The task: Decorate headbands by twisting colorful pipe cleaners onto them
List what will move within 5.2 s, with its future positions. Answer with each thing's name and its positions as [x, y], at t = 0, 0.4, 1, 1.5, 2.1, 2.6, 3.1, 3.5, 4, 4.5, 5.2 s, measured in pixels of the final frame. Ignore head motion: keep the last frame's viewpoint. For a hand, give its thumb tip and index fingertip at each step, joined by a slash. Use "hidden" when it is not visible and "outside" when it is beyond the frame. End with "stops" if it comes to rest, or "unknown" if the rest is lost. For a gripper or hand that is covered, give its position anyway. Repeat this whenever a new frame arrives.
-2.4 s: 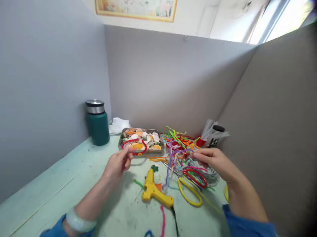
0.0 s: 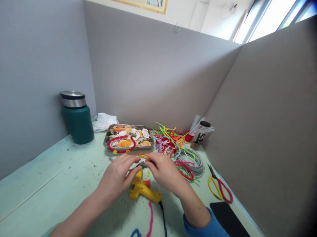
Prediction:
purple pipe cleaner: [142, 164] [149, 155] [141, 148] [140, 143] [150, 161] [147, 160] [133, 163] [133, 164] [137, 163] [138, 165] [144, 157]
scissors with red and yellow handles: [217, 184] [217, 184] [217, 176] [164, 186] [148, 185] [148, 187] [173, 174] [177, 179] [177, 170] [180, 168] [180, 168]
left hand: [139, 167]/[141, 163] [136, 163]/[134, 168] [133, 161]/[134, 161] [133, 159]/[132, 163] [141, 169]/[140, 171] [142, 166]/[139, 170] [137, 160]/[135, 164] [138, 161]/[135, 164] [139, 164]/[139, 164] [141, 166]/[142, 163] [141, 165]/[140, 173]
right hand: [147, 162]/[147, 166] [165, 151]/[165, 156] [220, 179]/[221, 176] [158, 188]/[156, 165] [141, 194]/[142, 178] [143, 187]/[145, 185] [169, 175]/[172, 166] [172, 185]/[176, 165] [178, 170]/[178, 158] [141, 166]/[138, 173] [140, 161]/[140, 163]

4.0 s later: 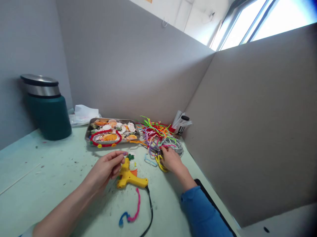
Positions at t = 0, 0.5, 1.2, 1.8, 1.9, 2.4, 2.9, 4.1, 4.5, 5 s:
purple pipe cleaner: [125, 154] [127, 156] [132, 148] [134, 147] [133, 148] [131, 147] [133, 144] [129, 149] [129, 146] [127, 147]
left hand: [128, 154]/[127, 155] [129, 156]/[130, 154] [129, 155]/[128, 162] [129, 156]/[129, 166] [131, 158]/[130, 168] [126, 155]/[124, 163] [124, 158]/[124, 164] [127, 155]/[127, 163] [127, 154]/[126, 162] [129, 154]/[128, 154]
right hand: [162, 159]/[162, 148] [130, 155]/[127, 162] [129, 152]/[128, 154] [130, 150]/[133, 158] [130, 149]/[134, 158] [125, 153]/[128, 159] [129, 151]/[132, 156] [131, 151]/[130, 157] [133, 150]/[130, 153] [130, 157]/[129, 161]

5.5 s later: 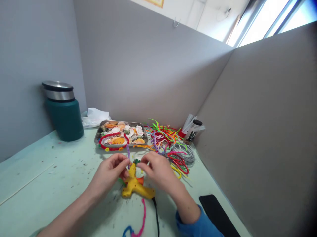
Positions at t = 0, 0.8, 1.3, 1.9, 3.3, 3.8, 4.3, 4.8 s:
purple pipe cleaner: [129, 153] [128, 153] [128, 153] [127, 155] [124, 154] [125, 154] [131, 158] [151, 189]
scissors with red and yellow handles: [175, 164] [173, 160] [169, 160] [174, 163] [185, 149] [184, 161] [166, 161] [159, 173]
left hand: [133, 158]/[130, 164] [132, 160]/[129, 159] [133, 160]/[129, 160] [131, 161]/[128, 161] [129, 160]/[128, 158] [128, 159]/[127, 160] [132, 165]/[130, 167] [146, 191]/[150, 196]
right hand: [142, 164]/[144, 166] [175, 154]/[178, 155] [170, 164]/[171, 166] [172, 160]/[173, 162] [187, 154]/[186, 150] [202, 150]/[197, 151] [200, 152]/[190, 151] [180, 190]/[166, 178]

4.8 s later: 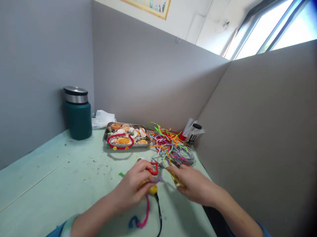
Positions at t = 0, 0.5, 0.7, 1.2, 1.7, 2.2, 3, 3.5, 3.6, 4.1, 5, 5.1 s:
purple pipe cleaner: [156, 180] [185, 235] [147, 161] [129, 152] stops
scissors with red and yellow handles: [163, 168] [175, 188] [185, 191] [158, 174] [158, 179] stops
left hand: [152, 182]/[156, 186] [175, 220]/[183, 228] [149, 170]/[150, 172] [134, 156]/[133, 156] stops
right hand: [181, 184]/[168, 174] [174, 187]/[175, 179] [183, 192]/[179, 179] [155, 179]/[155, 169] [155, 185]/[154, 173] [154, 185]/[154, 172] [158, 182]/[156, 171] [155, 185]/[154, 173] stops

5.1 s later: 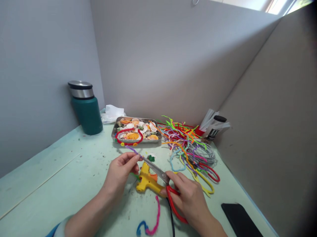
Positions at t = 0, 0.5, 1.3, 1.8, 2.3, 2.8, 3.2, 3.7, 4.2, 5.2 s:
purple pipe cleaner: [135, 151] [135, 152] [136, 152] [136, 152] [135, 152] [135, 152] [136, 152] [136, 152] [136, 152] [144, 156]
scissors with red and yellow handles: [169, 182] [168, 183] [169, 182] [169, 182] [169, 183] [169, 183] [169, 183] [169, 183] [169, 183] [182, 174]
left hand: [141, 155]/[141, 157] [141, 155]/[142, 158] [141, 156]/[141, 158] [141, 156]/[141, 158] [141, 155]/[140, 157] [141, 156]/[141, 159] [141, 157]/[141, 159] [141, 156]/[141, 159] [142, 156]/[142, 159] [146, 162]/[145, 165]
right hand: [164, 190]/[165, 176] [163, 193]/[164, 177] [164, 192]/[165, 177] [165, 191]/[165, 177] [164, 192]/[165, 177] [163, 192]/[165, 177] [162, 195]/[164, 180] [163, 194]/[164, 179] [164, 191]/[166, 179] [175, 166]/[171, 163]

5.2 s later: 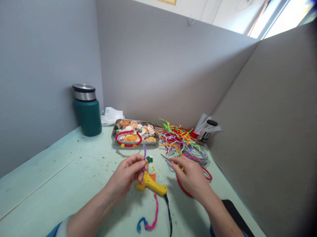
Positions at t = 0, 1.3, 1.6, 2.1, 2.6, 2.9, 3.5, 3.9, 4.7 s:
purple pipe cleaner: [145, 156] [151, 151] [152, 151] [153, 151] [145, 160] stops
scissors with red and yellow handles: [179, 171] [185, 174] stops
left hand: [147, 161]/[146, 163] [147, 160]/[144, 169] [148, 161]/[146, 171] [145, 158]/[145, 158] [140, 162]/[146, 160] [139, 160]/[143, 158] [141, 164]/[142, 164] stops
right hand: [172, 165]/[169, 163] [146, 155]/[149, 163] [147, 155]/[150, 163] [149, 154]/[149, 162] [148, 162]/[147, 165] [150, 163]/[148, 165] [150, 162]/[149, 164] [149, 159]/[148, 161] [150, 161]/[146, 161]

